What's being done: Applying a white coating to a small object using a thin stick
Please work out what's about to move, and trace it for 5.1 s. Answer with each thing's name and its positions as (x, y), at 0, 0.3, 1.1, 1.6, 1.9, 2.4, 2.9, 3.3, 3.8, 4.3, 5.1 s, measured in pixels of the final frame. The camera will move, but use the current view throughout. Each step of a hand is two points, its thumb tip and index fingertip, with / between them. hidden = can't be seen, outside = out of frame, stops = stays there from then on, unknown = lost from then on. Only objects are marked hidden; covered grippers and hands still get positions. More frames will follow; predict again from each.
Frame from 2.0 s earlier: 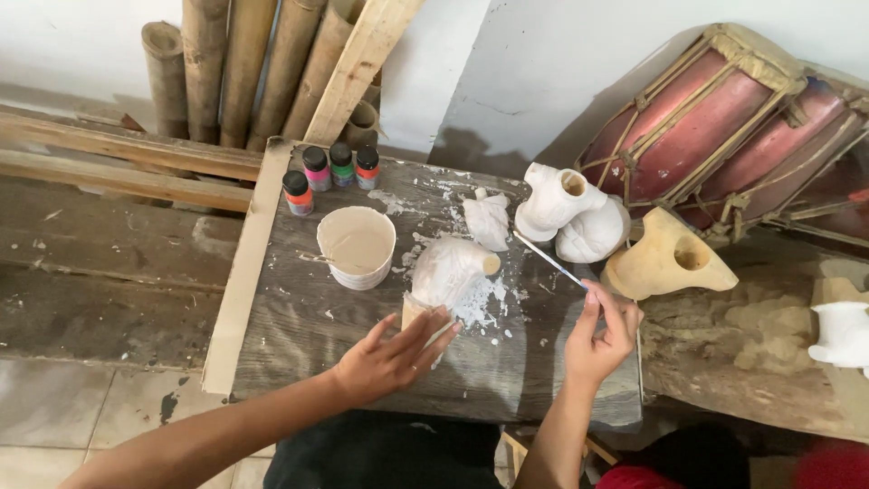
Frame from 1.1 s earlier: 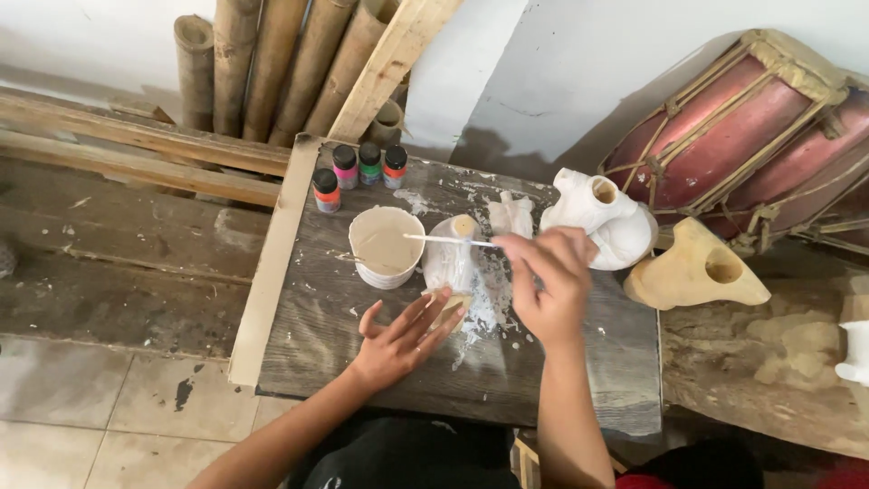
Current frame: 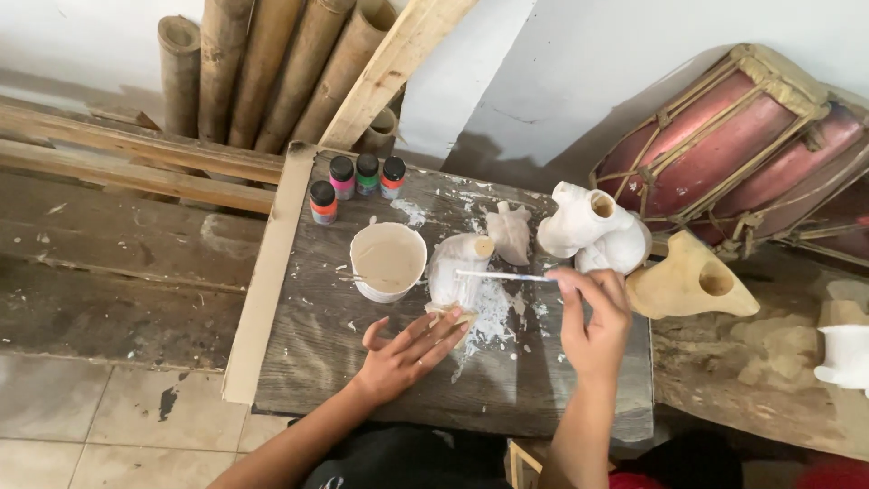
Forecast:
thin white brush stick: (506, 276) (514, 278) (508, 280) (522, 273) (512, 292) (525, 273) (527, 274) (525, 280) (515, 298) (507, 305) (490, 299)
right hand: (565, 280)/(551, 272) (571, 295)/(555, 283) (554, 288)/(541, 280) (575, 290)/(561, 280) (562, 300)/(552, 291) (577, 291)/(567, 281) (575, 286)/(564, 279) (571, 287)/(560, 281) (565, 303)/(553, 296) (568, 305)/(547, 300) (548, 301)/(526, 291)

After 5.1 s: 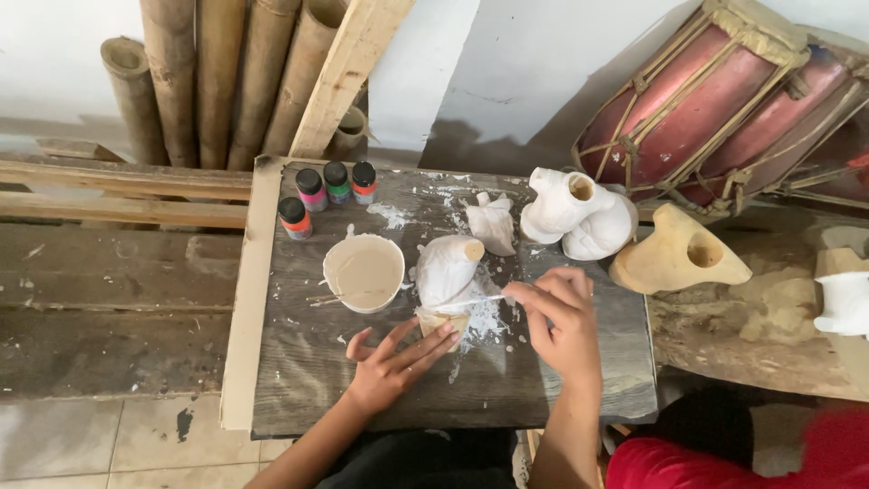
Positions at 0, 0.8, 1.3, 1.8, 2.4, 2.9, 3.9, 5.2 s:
thin white brush stick: (472, 300) (485, 283) (477, 288) (479, 307) (498, 311) (486, 307) (511, 306) (510, 307)
right hand: (531, 295)/(507, 289) (540, 292)/(514, 288) (539, 293)/(510, 289) (541, 306)/(517, 303) (553, 302)/(537, 302) (540, 295)/(522, 294) (566, 295)/(551, 297) (566, 297)/(550, 297)

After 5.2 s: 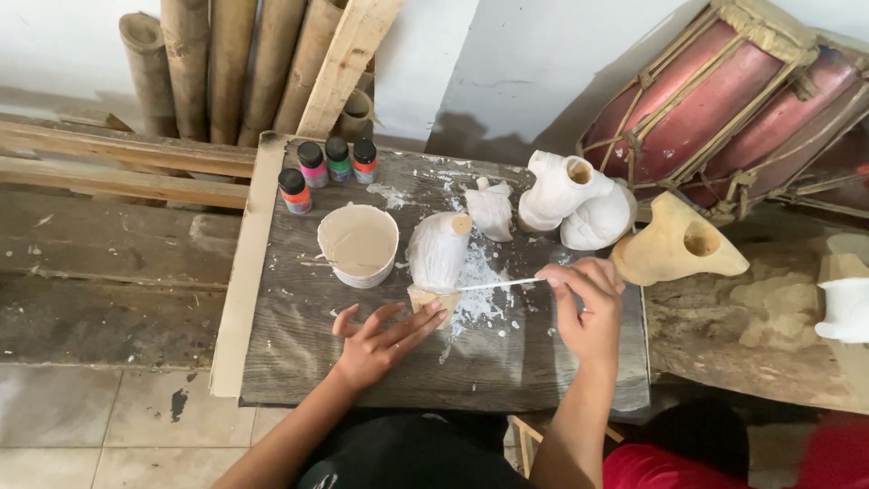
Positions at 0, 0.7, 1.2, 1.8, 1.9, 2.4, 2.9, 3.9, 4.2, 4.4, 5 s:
thin white brush stick: (500, 284) (476, 276) (481, 278) (467, 228) (421, 224) (439, 223) (456, 222) (512, 227) (514, 225) (508, 235) (519, 229)
white-coated wooden torso figure with bare base: (437, 258) (435, 257) (435, 258) (438, 261) (435, 261) (426, 284) (431, 260) stops
right hand: (556, 275)/(541, 274) (533, 267)/(514, 262) (535, 273)/(518, 272) (534, 245)/(513, 238) (488, 235)/(462, 223) (375, 228)/(366, 235) (522, 222)/(512, 214) (572, 237)/(558, 233) (577, 236)/(565, 231) (568, 238)/(556, 236) (578, 234)/(566, 233)

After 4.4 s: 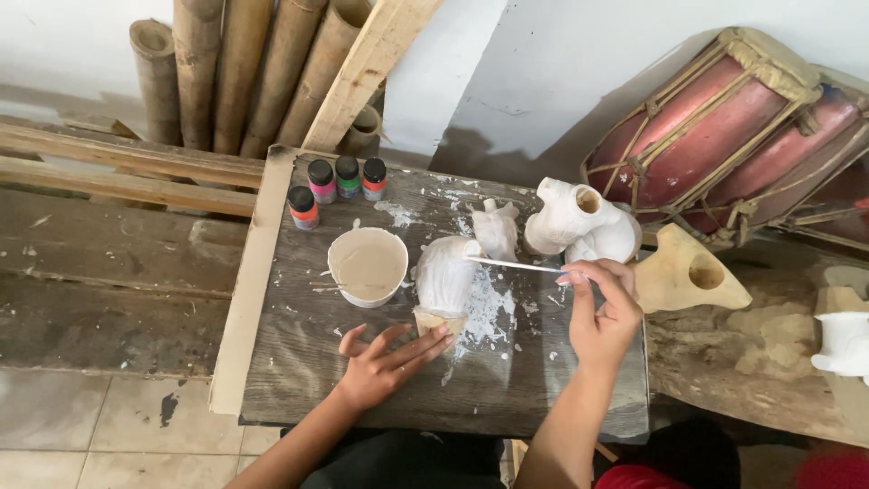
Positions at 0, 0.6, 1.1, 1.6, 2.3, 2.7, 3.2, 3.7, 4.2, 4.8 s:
thin white brush stick: (519, 265) (530, 258) (536, 261) (530, 248) (530, 269) (524, 270) (523, 273) (516, 275) (517, 274) (513, 282)
right hand: (579, 271)/(567, 268) (589, 267)/(577, 265) (598, 268)/(585, 268) (591, 256)/(576, 258) (589, 275)/(578, 274) (582, 279)/(572, 274) (585, 283)/(573, 279) (574, 285)/(561, 282) (576, 287)/(561, 284) (568, 296)/(555, 292)

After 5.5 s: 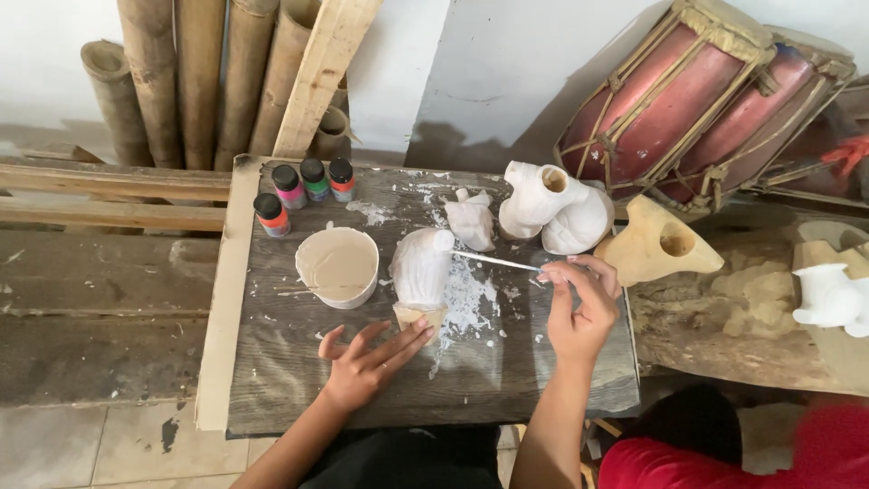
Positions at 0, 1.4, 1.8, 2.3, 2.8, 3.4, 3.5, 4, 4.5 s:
thin white brush stick: (498, 261) (562, 281) (571, 287) (575, 290) (573, 286) (565, 283) (564, 283) (561, 253) (528, 256)
white-coated wooden torso figure with bare base: (421, 276) (454, 279) (467, 279) (472, 279) (474, 281) (471, 280) (472, 280) (469, 284) (434, 284)
left hand: (406, 342)/(428, 328) (432, 343)/(450, 340) (450, 345)/(462, 339) (438, 339)/(464, 345) (446, 348)/(455, 320) (453, 342)/(453, 303) (455, 342)/(453, 300) (449, 343)/(446, 305) (432, 350)/(413, 310)
right hand: (559, 272)/(547, 268) (623, 305)/(618, 302) (626, 310)/(622, 310) (629, 313)/(625, 312) (624, 311)/(621, 309) (616, 306)/(611, 305) (614, 305)/(610, 305) (624, 275)/(612, 269) (576, 274)/(580, 264)

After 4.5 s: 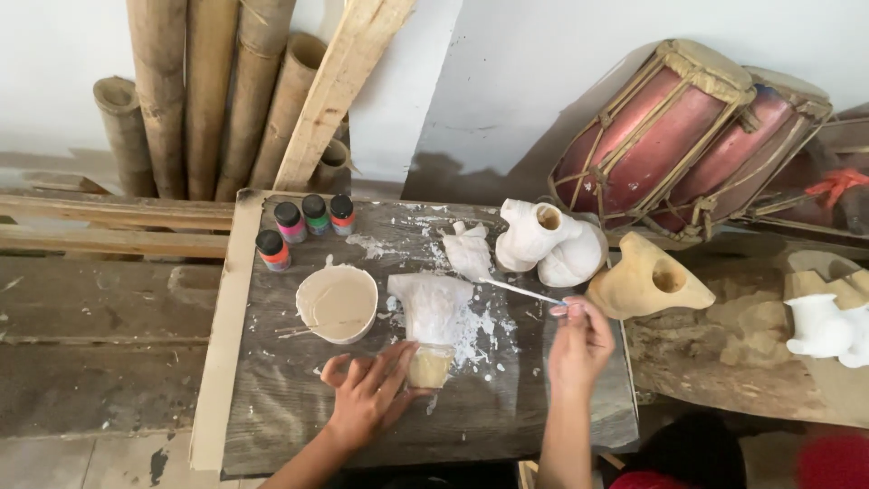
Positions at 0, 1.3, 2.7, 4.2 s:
thin white brush stick: (524, 291) (536, 304) (542, 310) (517, 317)
left hand: (431, 387)/(412, 347) (442, 382)/(414, 341) (418, 384)/(385, 345) (374, 356)/(328, 345)
right hand: (572, 309)/(575, 299) (559, 312)/(556, 308) (561, 311)/(557, 306) (549, 314)/(546, 308)

